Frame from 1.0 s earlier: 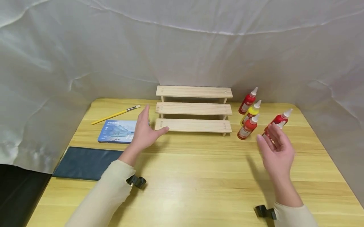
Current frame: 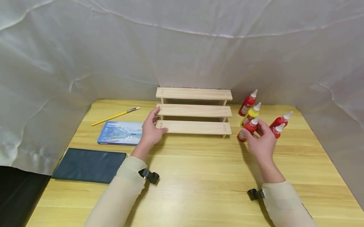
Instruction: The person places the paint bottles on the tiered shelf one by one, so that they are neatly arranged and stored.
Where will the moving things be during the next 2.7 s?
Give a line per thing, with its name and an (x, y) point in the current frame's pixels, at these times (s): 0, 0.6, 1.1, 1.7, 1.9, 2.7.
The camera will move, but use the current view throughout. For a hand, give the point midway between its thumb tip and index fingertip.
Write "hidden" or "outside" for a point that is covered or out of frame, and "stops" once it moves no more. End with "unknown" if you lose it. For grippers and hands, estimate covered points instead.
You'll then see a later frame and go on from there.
orange-red paint bottle: (249, 129) (248, 130) (247, 132) (240, 121) (236, 116) (214, 95)
right hand: (250, 123) (251, 125) (251, 126) (243, 115) (238, 110) (215, 89)

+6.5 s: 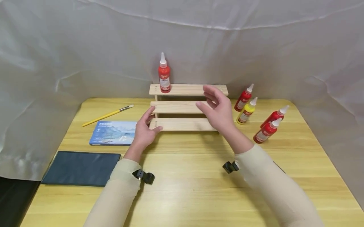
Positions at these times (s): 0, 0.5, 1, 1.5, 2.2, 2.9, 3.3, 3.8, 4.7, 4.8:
red paint bottle: (266, 132) (266, 132) (266, 132) (266, 132) (266, 131) (265, 132) (266, 131) (265, 132) (256, 118) (254, 115)
right hand: (201, 95) (222, 108) (250, 120) (280, 128) (273, 125) (270, 126) (270, 125) (270, 124) (263, 111) (260, 107)

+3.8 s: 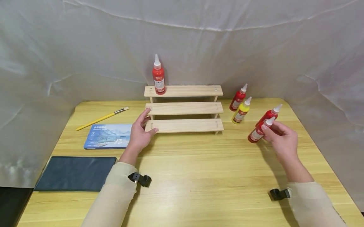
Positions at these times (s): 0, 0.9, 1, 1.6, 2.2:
red paint bottle: (259, 131) (251, 118) (248, 115) (235, 96) (219, 81)
right hand: (264, 124) (257, 111) (255, 107) (239, 85) (223, 72)

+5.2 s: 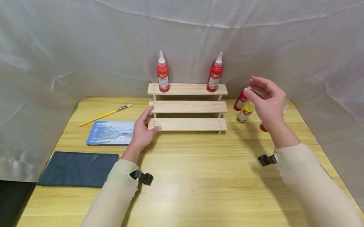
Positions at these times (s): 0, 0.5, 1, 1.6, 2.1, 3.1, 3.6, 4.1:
yellow paint bottle: (246, 112) (246, 112) (246, 112) (245, 112) (245, 111) (243, 104) (233, 99) (211, 92)
right hand: (249, 84) (259, 97) (254, 102) (250, 103) (248, 106) (247, 97) (238, 90) (216, 84)

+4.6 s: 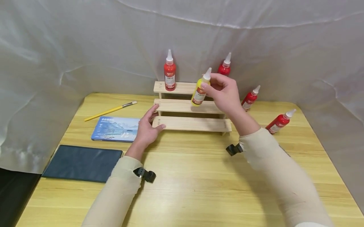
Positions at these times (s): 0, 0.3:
yellow paint bottle: (201, 90) (190, 90)
right hand: (203, 82) (192, 82)

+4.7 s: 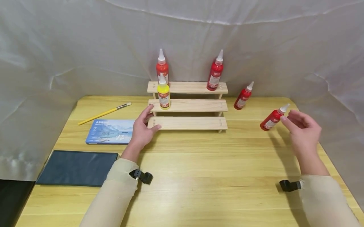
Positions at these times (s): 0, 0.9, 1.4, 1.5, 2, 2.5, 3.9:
red paint bottle: (272, 119) (271, 118) (271, 118) (269, 118) (263, 110) (248, 101) (216, 95)
right hand: (287, 114) (277, 111) (278, 110) (277, 110) (270, 102) (255, 92) (219, 85)

